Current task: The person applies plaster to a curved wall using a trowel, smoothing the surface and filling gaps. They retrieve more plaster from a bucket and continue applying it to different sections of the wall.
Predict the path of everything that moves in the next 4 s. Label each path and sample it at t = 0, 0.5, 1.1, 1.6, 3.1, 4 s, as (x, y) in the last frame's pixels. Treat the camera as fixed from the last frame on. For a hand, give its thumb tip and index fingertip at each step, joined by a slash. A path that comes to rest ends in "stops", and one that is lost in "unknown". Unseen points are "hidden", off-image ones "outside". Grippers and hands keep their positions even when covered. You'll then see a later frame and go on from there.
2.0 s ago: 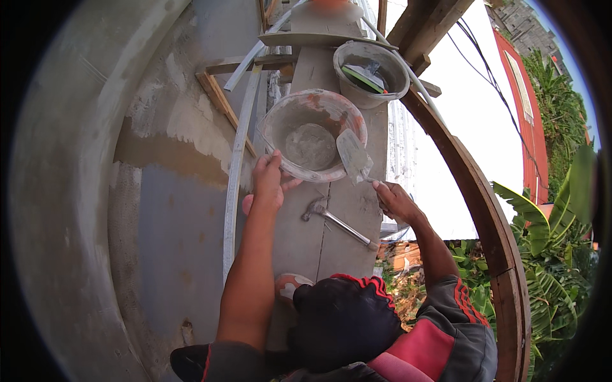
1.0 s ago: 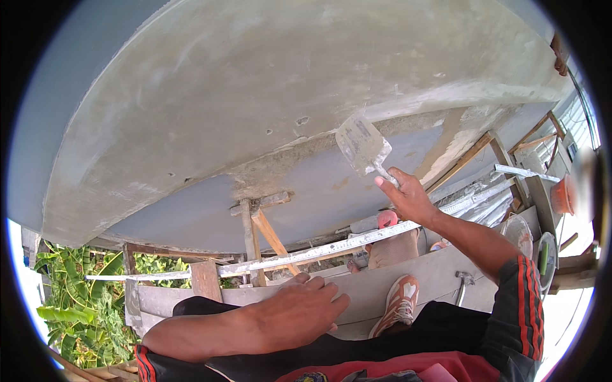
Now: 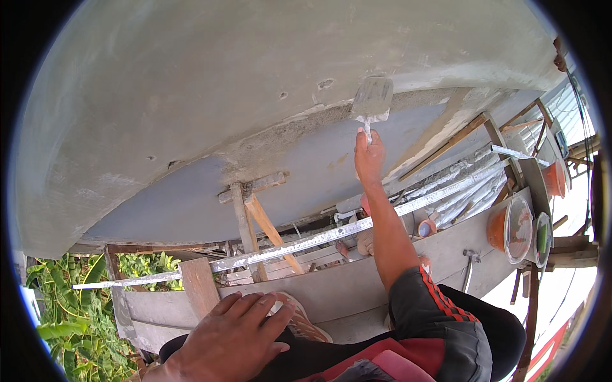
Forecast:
metal trowel with wooden handle: (372, 101) (373, 93) (379, 100) (363, 87) (376, 94) (428, 105)
left hand: (290, 350)/(293, 305) (291, 349)/(297, 303) (294, 345)/(301, 298) (294, 352)/(299, 305) (311, 361)/(309, 322) (364, 365)/(370, 331)
right hand: (360, 129)/(362, 132) (362, 126)/(363, 132) (367, 123)/(369, 131) (357, 119)/(362, 124) (358, 133)/(363, 140) (405, 130)/(408, 135)

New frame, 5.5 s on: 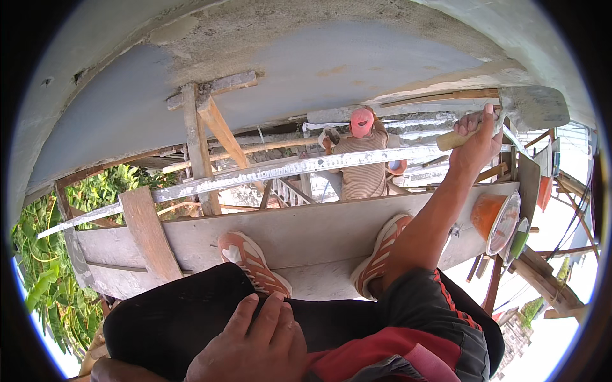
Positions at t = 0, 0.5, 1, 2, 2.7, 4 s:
metal trowel with wooden handle: (531, 109) (487, 76) (448, 31) outside (143, 121) outside
left hand: (287, 360)/(282, 329) (280, 340)/(279, 308) (289, 358)/(283, 329) outside/(351, 367) outside outside/(294, 363)
right hand: (489, 105)/(485, 117) (442, 91)/(439, 104) (397, 66)/(398, 79) (355, 30)/(363, 51) (177, 165)/(196, 149) (309, 41)/(316, 50)

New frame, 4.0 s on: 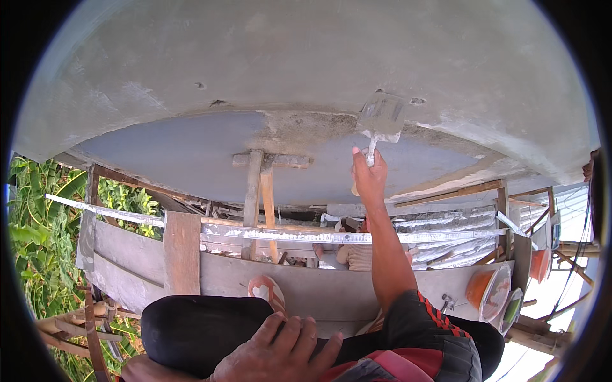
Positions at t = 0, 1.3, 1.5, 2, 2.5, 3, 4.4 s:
metal trowel with wooden handle: (382, 117) (360, 94) (364, 125) (355, 102) (332, 89) (347, 109) (329, 115)
left hand: (318, 379)/(331, 336) (299, 379)/(314, 344) (295, 377)/(311, 343) (298, 380)/(309, 345) (290, 381)/(295, 349) (280, 379)/(283, 350) (278, 380)/(282, 354)
right hand: (354, 147)/(357, 153) (336, 139)/(338, 146) (337, 153)/(339, 159) (326, 137)/(331, 143) (309, 135)/(315, 142) (318, 143)/(323, 149) (297, 145)/(300, 152)

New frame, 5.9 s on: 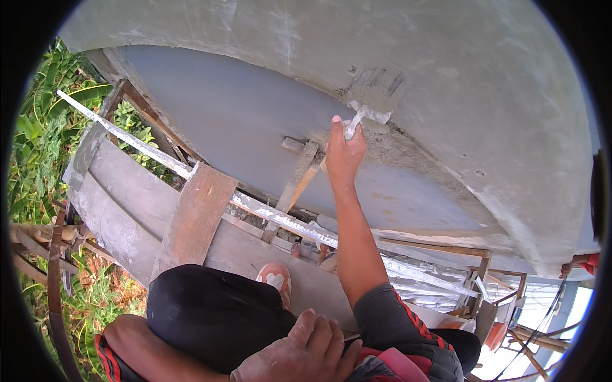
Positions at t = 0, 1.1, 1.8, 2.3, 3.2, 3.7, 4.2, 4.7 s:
metal trowel with wooden handle: (374, 94) (352, 99) (283, 92) (302, 80) (270, 82) (293, 79) (310, 88) (308, 109)
left hand: (325, 379)/(343, 342) outside/(328, 349) (313, 381)/(325, 351) outside/(328, 350) (316, 381)/(327, 347) (317, 377)/(329, 345) outside/(325, 352) outside/(338, 356)
right hand: (337, 124)/(336, 130) (314, 120)/(316, 127) (281, 125)/(295, 135) (292, 118)/(304, 127) (273, 116)/(288, 120) (285, 117)/(297, 130) (307, 122)/(316, 128) (315, 140)/(324, 152)

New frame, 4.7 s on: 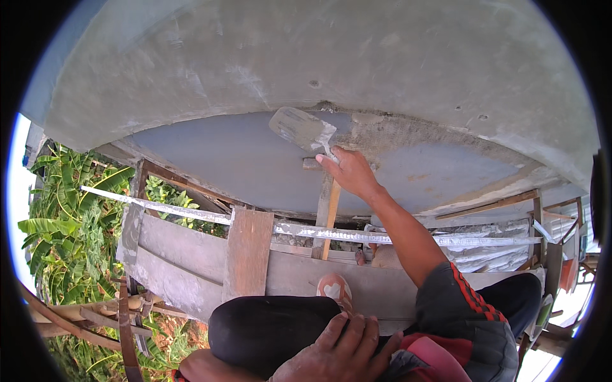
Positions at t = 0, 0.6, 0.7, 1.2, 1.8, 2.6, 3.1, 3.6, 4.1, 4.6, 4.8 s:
metal trowel with wooden handle: (303, 129) (310, 116) (316, 120) (323, 105) (331, 122) (350, 99) (374, 120) (408, 144) (472, 137) (484, 158) (504, 175)
left hand: outside/(384, 344) outside/(390, 342) outside/(389, 343) (378, 381)/(395, 340) (384, 373)/(406, 334) (396, 371)/(416, 333) (410, 366)/(427, 324) (405, 364)/(431, 322) (405, 364)/(432, 318) (423, 330)/(431, 300) (448, 220)/(437, 216)
right hand: (320, 154)/(335, 160) (326, 144)/(343, 150) (327, 146)/(342, 150) (336, 140)/(349, 147) (348, 147)/(359, 151) (366, 139)/(373, 146) (390, 146)/(396, 148) (390, 171)/(386, 179) (442, 147)/(439, 156) (455, 159)/(450, 165) (479, 171)/(474, 177)

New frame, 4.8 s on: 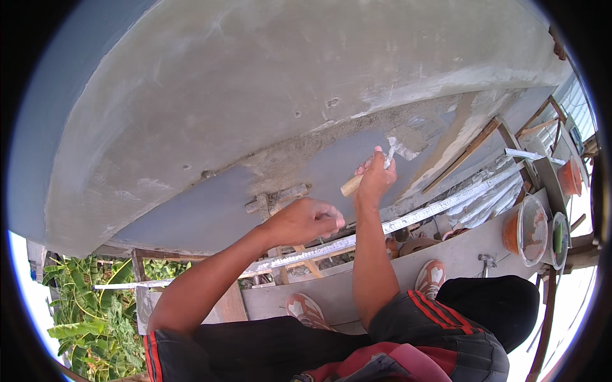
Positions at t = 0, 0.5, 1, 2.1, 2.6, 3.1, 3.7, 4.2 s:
metal trowel with wooden handle: (413, 136) (462, 140) (455, 140) (447, 139) (446, 140) (447, 139) (438, 139) (437, 137)
left hand: (344, 218)/(342, 216) (328, 125)/(329, 125) (331, 123)/(331, 127) stops
right hand: (381, 149)/(380, 156) (430, 148)/(430, 153) (425, 152)/(424, 159) (415, 153)/(418, 151) (414, 153)/(417, 156) (415, 154)/(417, 155) (411, 155)/(413, 159) (409, 155)/(411, 160)

